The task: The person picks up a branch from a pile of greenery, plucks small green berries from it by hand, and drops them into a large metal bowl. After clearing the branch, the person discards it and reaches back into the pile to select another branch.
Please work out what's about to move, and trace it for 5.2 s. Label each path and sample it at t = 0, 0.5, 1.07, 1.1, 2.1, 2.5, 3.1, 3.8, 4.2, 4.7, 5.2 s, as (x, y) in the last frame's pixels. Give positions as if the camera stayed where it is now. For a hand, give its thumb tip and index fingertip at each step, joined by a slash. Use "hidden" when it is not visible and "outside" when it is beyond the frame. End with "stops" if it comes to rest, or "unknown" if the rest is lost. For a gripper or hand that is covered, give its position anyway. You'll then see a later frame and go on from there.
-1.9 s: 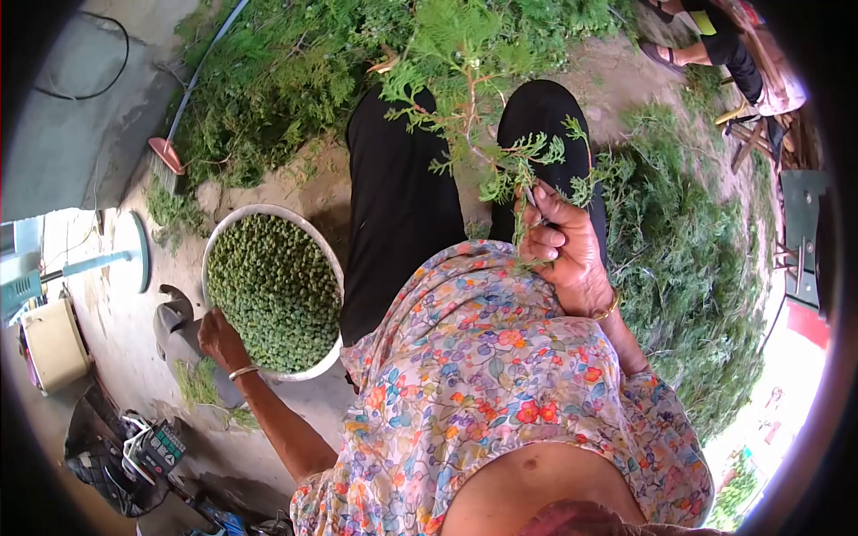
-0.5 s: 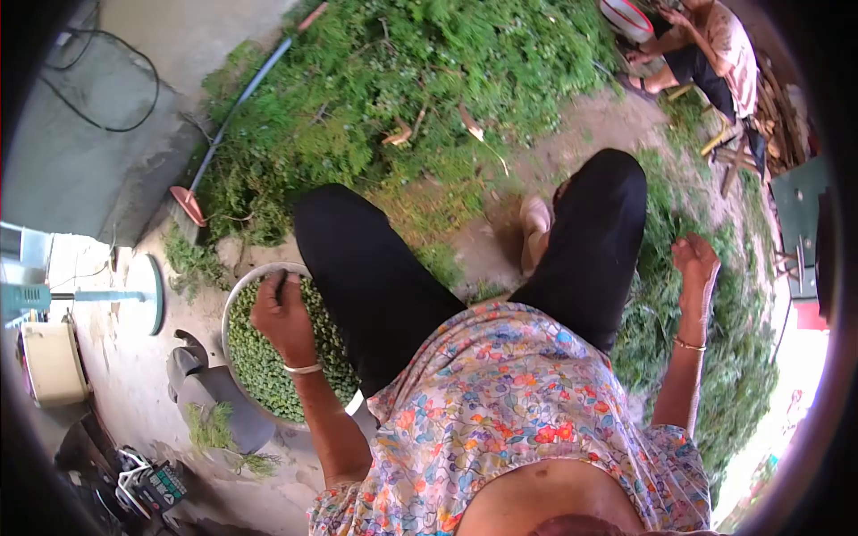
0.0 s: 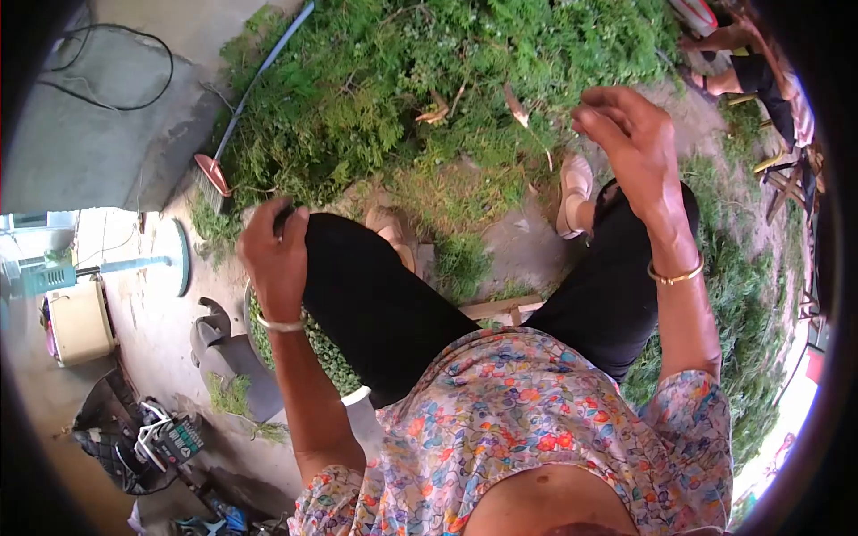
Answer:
cypress branch with green berries: hidden hidden (448, 72) (448, 73) (432, 26) (433, 38) (426, 59) (458, 26) (441, 15) (435, 19) (435, 11)
left hand: (302, 210)/(286, 200) (392, 108)/(380, 90) (440, 86)/(429, 85) (442, 87)/(432, 85) (374, 36)/(386, 34) (384, 29)/(408, 32) (333, 11)/(347, 14) (406, 38)/(409, 42) (401, 37)/(404, 38) (365, 31)/(367, 27) (430, 33)/(434, 35)
right hand: (589, 115)/(588, 102) (484, 73)/(491, 77) (489, 84)/(491, 78) (491, 83)/(493, 77) (487, 48)/(490, 20) (484, 67)/(474, 40) (485, 57)/(491, 55) (491, 35)/(493, 46) (483, 30)/(492, 34) (473, 46)/(484, 35) (472, 48)/(482, 30)

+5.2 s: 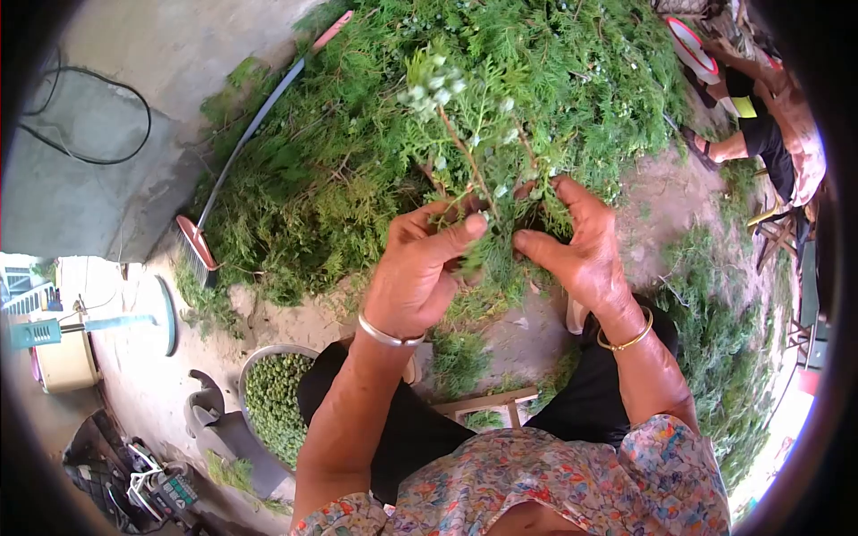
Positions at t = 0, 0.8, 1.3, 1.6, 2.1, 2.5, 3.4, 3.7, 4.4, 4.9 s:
cypress branch with green berries: (480, 167) (482, 187) (482, 185) (484, 172) (468, 189) (471, 191) (479, 180) (481, 174) (465, 184) (473, 183)
handful of green berries: hidden hidden hidden hidden hidden (408, 262) (392, 203) (410, 224) (399, 235) (325, 205)
left hand: (477, 220)/(477, 212) (473, 268)/(479, 246) (461, 234)/(461, 237) (423, 201)/(445, 204) (477, 225)/(475, 231) (416, 222)/(411, 247) (394, 180)/(406, 176) (399, 192)/(414, 193) (405, 203)/(404, 202) (297, 171)/(330, 176)
right hand: (522, 233)/(536, 202) (521, 258)/(528, 221) (528, 254)/(526, 217) (540, 246)/(542, 202) (524, 256)/(523, 216) (535, 253)/(538, 213) (538, 239)/(538, 208) (542, 248)/(541, 211) (540, 248)/(534, 212) (544, 257)/(538, 220)

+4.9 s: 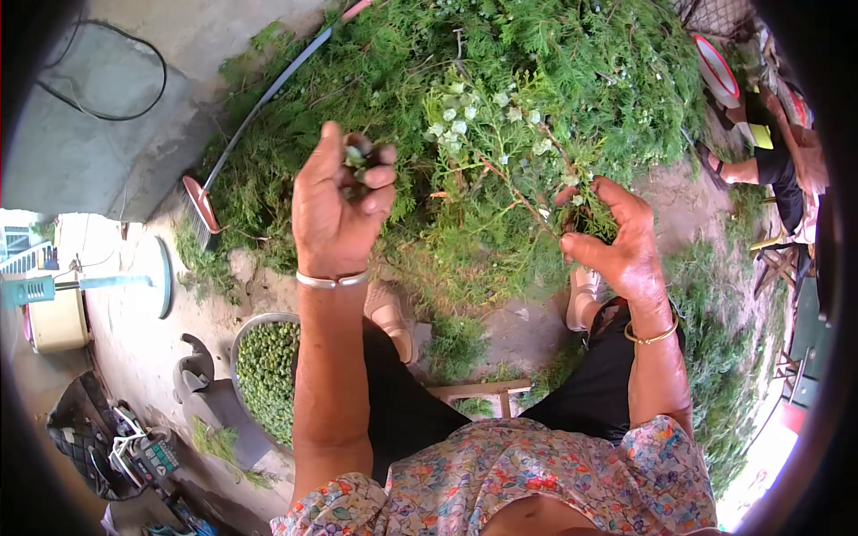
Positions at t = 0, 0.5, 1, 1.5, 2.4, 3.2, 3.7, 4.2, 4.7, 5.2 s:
cypress branch with green berries: (507, 161) (485, 184) (491, 190) (493, 173) (510, 173) (476, 196) (539, 148) (523, 172) (531, 166) (539, 158)
handful of green berries: (355, 163) hidden hidden hidden (455, 209) (474, 207) (488, 205) (209, 295) hidden hidden
left hand: (330, 127)/(364, 135) (443, 142)/(413, 135) (450, 147)/(436, 152) (430, 146)/(415, 144) (461, 170)/(460, 177) (402, 153)/(409, 151) (466, 165)/(481, 174) (200, 270)/(201, 265) (243, 403)/(247, 404) (200, 339)/(214, 340)
right hand: (568, 241)/(566, 204) (534, 256)/(538, 219) (539, 264)/(543, 229) (540, 245)/(546, 212) (566, 256)/(564, 224) (551, 276)/(547, 233) (599, 252)/(585, 206) (571, 219)/(567, 184) (572, 202)/(567, 193) (571, 210)/(577, 197)

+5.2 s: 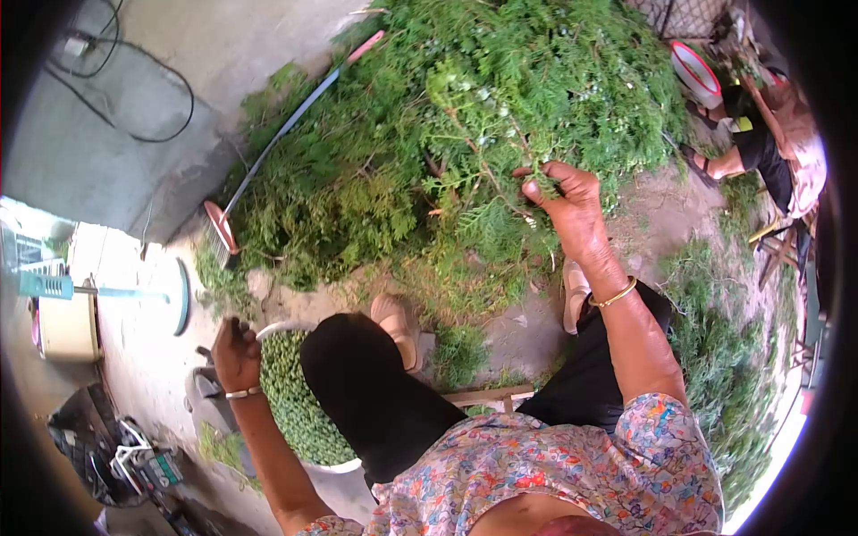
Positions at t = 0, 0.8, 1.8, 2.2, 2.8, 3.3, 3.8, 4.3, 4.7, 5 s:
cypress branch with green berries: (489, 150) (567, 89) (468, 135) (476, 133) (472, 135) (458, 131) (447, 133) (444, 129) (448, 118) (446, 125)
left hand: (222, 319)/(234, 322) (511, 158)/(513, 158) (508, 164)/(505, 161) (497, 156)/(473, 164) (490, 160)/(484, 151) (491, 155)/(488, 138) (495, 153)/(489, 151) (489, 146)/(493, 163) (475, 145)/(486, 141) (490, 152)/(488, 149)
right hand: (520, 186)/(524, 176) (573, 134)/(559, 134) (520, 167)/(521, 161) (524, 176)/(533, 162) (525, 191)/(535, 189) (511, 180)/(534, 188) (506, 174)/(510, 188) (511, 167)/(512, 186) (519, 158)/(517, 177) (513, 162)/(509, 179)

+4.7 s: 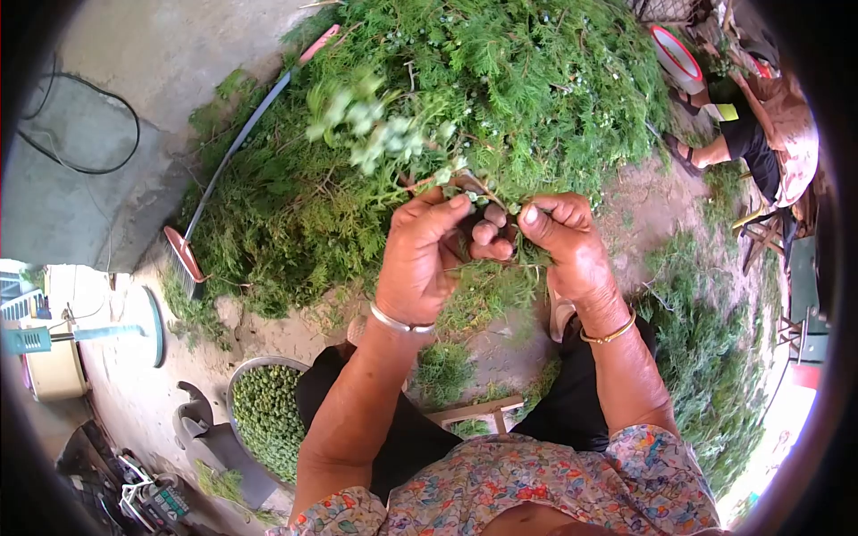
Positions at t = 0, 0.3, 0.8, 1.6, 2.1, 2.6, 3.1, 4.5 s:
cypress branch with green berries: (422, 154) (420, 164) (408, 180) (421, 167) (463, 133) (425, 155) (420, 180) (486, 125)
left hand: (460, 193)/(475, 185) (482, 205)/(477, 197) (446, 192)/(458, 172) (480, 210)/(470, 189) (457, 200)/(461, 182) (462, 211)/(467, 207) (479, 228)/(469, 212) (375, 158)/(408, 166)
right hand: (520, 209)/(514, 231) (511, 215)/(504, 231) (507, 225)/(504, 240) (504, 223)/(510, 250) (524, 201)/(521, 231) (518, 213)/(508, 239) (504, 215)/(509, 233) (533, 202)/(536, 228)

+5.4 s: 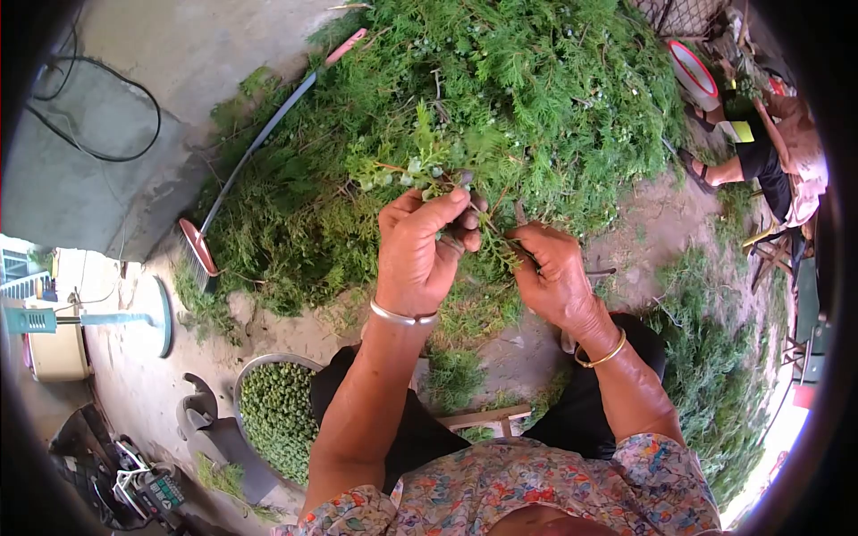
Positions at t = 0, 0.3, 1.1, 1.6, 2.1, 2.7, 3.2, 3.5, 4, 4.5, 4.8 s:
cypress branch with green berries: (449, 188) (456, 185) (490, 194) (498, 176) (483, 178) (474, 191) (479, 206) (479, 207) (483, 209) (476, 212) (477, 218)
handful of green berries: (453, 230) (461, 232) (474, 232) (482, 233) (469, 234) (473, 236) (471, 246) (462, 246) (447, 247) (442, 245) (432, 238)
left hand: (454, 193)/(464, 181) (466, 205)/(475, 193) (520, 223)/(519, 235) (474, 201)/(482, 197) (465, 195)/(472, 191) (487, 193)/(473, 174) (496, 206)/(493, 187) (489, 214)/(482, 194) (460, 206)/(463, 183) (455, 203)/(469, 193) (420, 183)/(457, 186)
right hand: (511, 250)/(515, 240) (510, 238)/(530, 202) (531, 228)/(532, 217) (542, 214)/(539, 212) (528, 225)/(529, 220) (528, 233)/(526, 221) (531, 236)/(531, 225) (533, 232)/(529, 228) (535, 237)/(533, 231) stops

